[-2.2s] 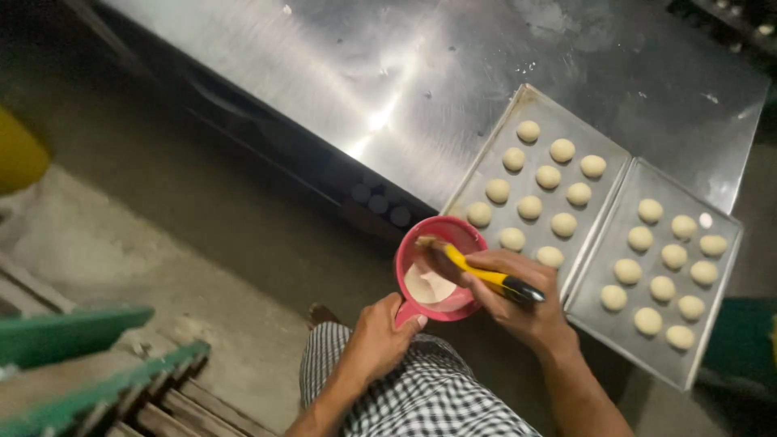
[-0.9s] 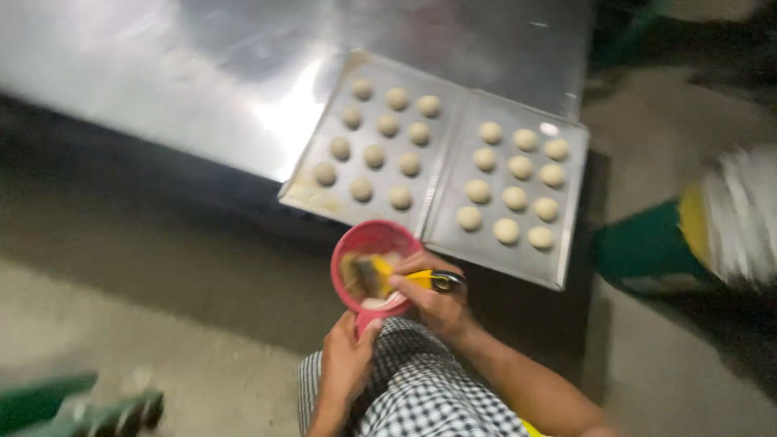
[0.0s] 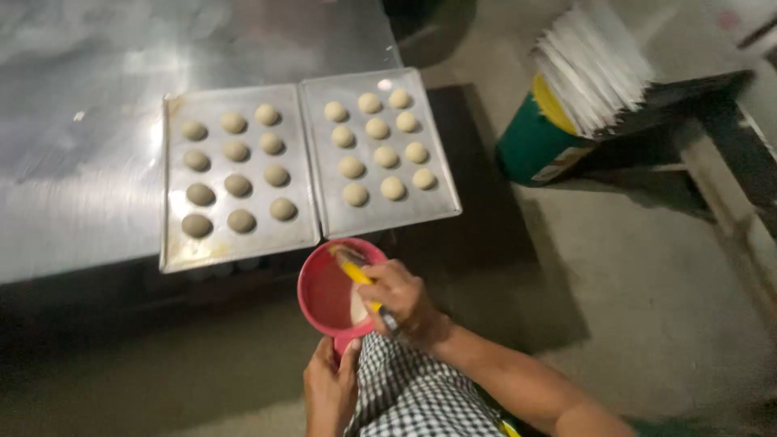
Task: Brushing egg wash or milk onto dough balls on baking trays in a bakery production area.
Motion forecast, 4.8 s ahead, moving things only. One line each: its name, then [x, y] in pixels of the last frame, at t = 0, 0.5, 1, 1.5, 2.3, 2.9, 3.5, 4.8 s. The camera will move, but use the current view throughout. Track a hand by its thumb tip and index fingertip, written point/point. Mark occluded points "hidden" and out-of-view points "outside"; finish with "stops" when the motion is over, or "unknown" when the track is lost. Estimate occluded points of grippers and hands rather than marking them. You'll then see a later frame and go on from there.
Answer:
left hand: [353, 340]/[346, 335] [363, 282]/[353, 282] [378, 235]/[369, 239] [365, 258]/[358, 264] [321, 294]/[322, 303] [307, 309]/[309, 316] [205, 286]/[208, 286] [148, 256]/[153, 253]
right hand: [365, 302]/[360, 291] [368, 231]/[367, 223] [388, 145]/[388, 133] [405, 137]/[404, 136] [366, 167]/[354, 160] [418, 60]/[424, 56] [463, 146]/[468, 146] [399, 156]/[407, 152]

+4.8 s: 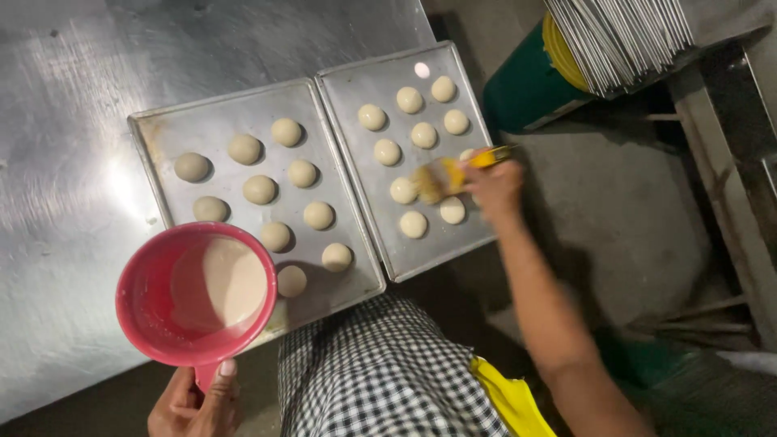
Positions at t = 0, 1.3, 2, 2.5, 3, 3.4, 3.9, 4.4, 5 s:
left hand: [227, 363]/[223, 349] [243, 356]/[233, 342] [259, 353]/[247, 339] [278, 344]/[269, 333] [271, 334]/[263, 325] [223, 380]/[223, 368] outside/[166, 428] [191, 420]/[196, 416] outside
right hand: [464, 167]/[471, 162] [361, 103]/[374, 104] [336, 87]/[351, 77] [468, 95]/[473, 90] [547, 139]/[554, 134] [403, 244]/[410, 232] [300, 112]/[299, 97] [301, 270]/[291, 256] [283, 281]/[260, 284]

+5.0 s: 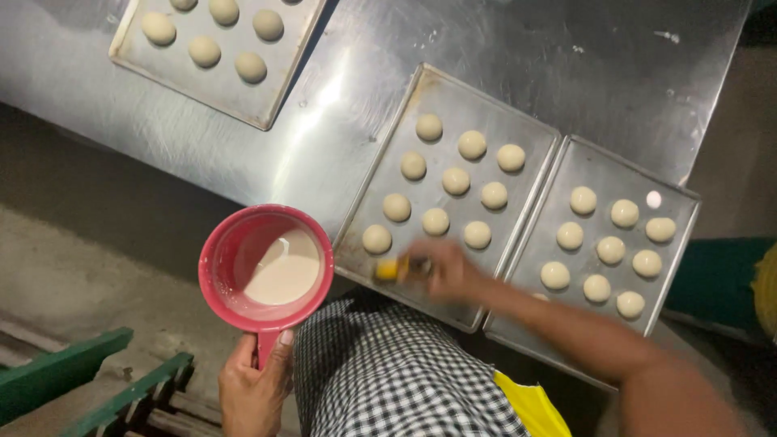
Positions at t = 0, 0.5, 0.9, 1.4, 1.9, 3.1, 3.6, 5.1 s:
left hand: [288, 336]/[288, 339] [280, 348]/[279, 344] [283, 334]/[284, 333] [259, 270]/[262, 269] [199, 221]/[209, 219] [174, 234]/[185, 226] [184, 274]/[192, 269] [47, 322]/[58, 310]
right hand: [420, 260]/[406, 248] [389, 277]/[373, 264] [453, 87]/[464, 86] [583, 157]/[601, 156] [502, 185]/[511, 183] [363, 239]/[377, 233] [383, 278]/[381, 267] [61, 269]/[64, 253]

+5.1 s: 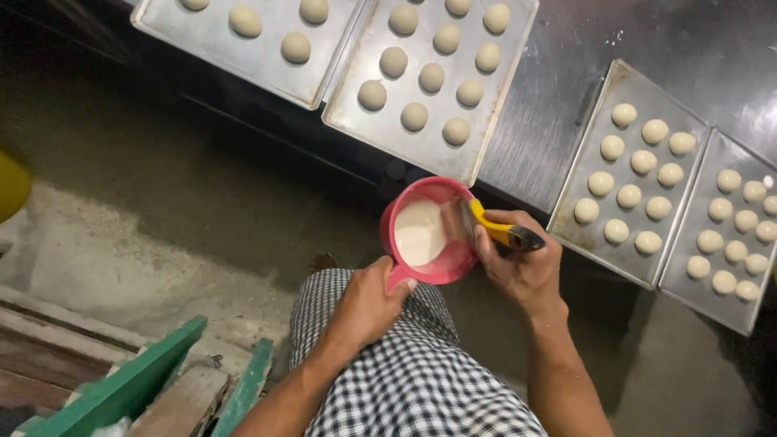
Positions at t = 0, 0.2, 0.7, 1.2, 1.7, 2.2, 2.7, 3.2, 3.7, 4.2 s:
left hand: [412, 282]/[398, 273] [397, 281]/[383, 274] [383, 257]/[371, 251] [326, 208]/[323, 216] [315, 202]/[314, 207] [302, 201]/[303, 209] [299, 168]/[300, 179] [266, 143]/[266, 149] [177, 35]/[184, 47] [156, 2]/[164, 16]
right hand: [477, 229]/[486, 214] [455, 230]/[459, 217] [425, 202]/[431, 193] [468, 94]/[466, 89] outside outside [500, 150]/[485, 131] outside [569, 2]/[578, 2] [459, 4]/[468, 5]

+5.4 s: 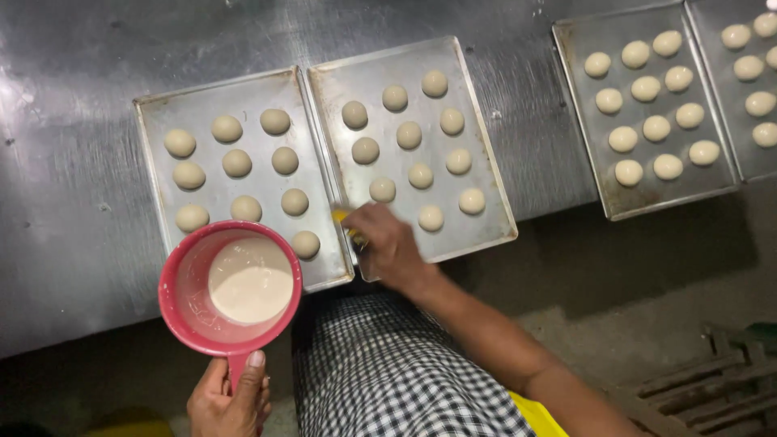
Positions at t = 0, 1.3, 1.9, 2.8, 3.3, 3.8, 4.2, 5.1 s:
left hand: [260, 358]/[262, 349] [229, 403]/[228, 392] [206, 425]/[202, 420] [179, 376]/[182, 379] [194, 397]/[200, 393] [182, 402]/[188, 398] [177, 407]/[183, 404] [28, 352]/[46, 349]
right hand: [364, 232]/[359, 223] [256, 344]/[256, 328] [193, 386]/[175, 380] [241, 242]/[246, 224] [245, 91]/[240, 80] [234, 305]/[201, 309] [279, 91]/[275, 81] [214, 287]/[207, 281]

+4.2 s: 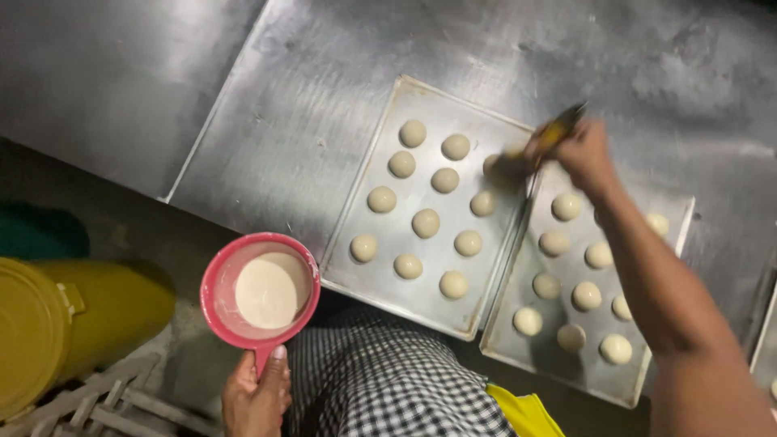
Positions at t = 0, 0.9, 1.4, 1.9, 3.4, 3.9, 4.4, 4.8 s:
left hand: [281, 349]/[283, 348] [222, 235]/[227, 236] [157, 229]/[161, 232] [189, 224]/[195, 227] [194, 236]/[201, 235] [203, 244]/[206, 245] [199, 275]/[202, 276] [160, 275]/[164, 280]
right hand: [531, 152]/[535, 143] [386, 282]/[389, 277] [473, 296]/[482, 300] [474, 296]/[486, 300] [546, 191]/[560, 193] [460, 125]/[471, 127] [421, 129]/[427, 121] [212, 167]/[225, 149]

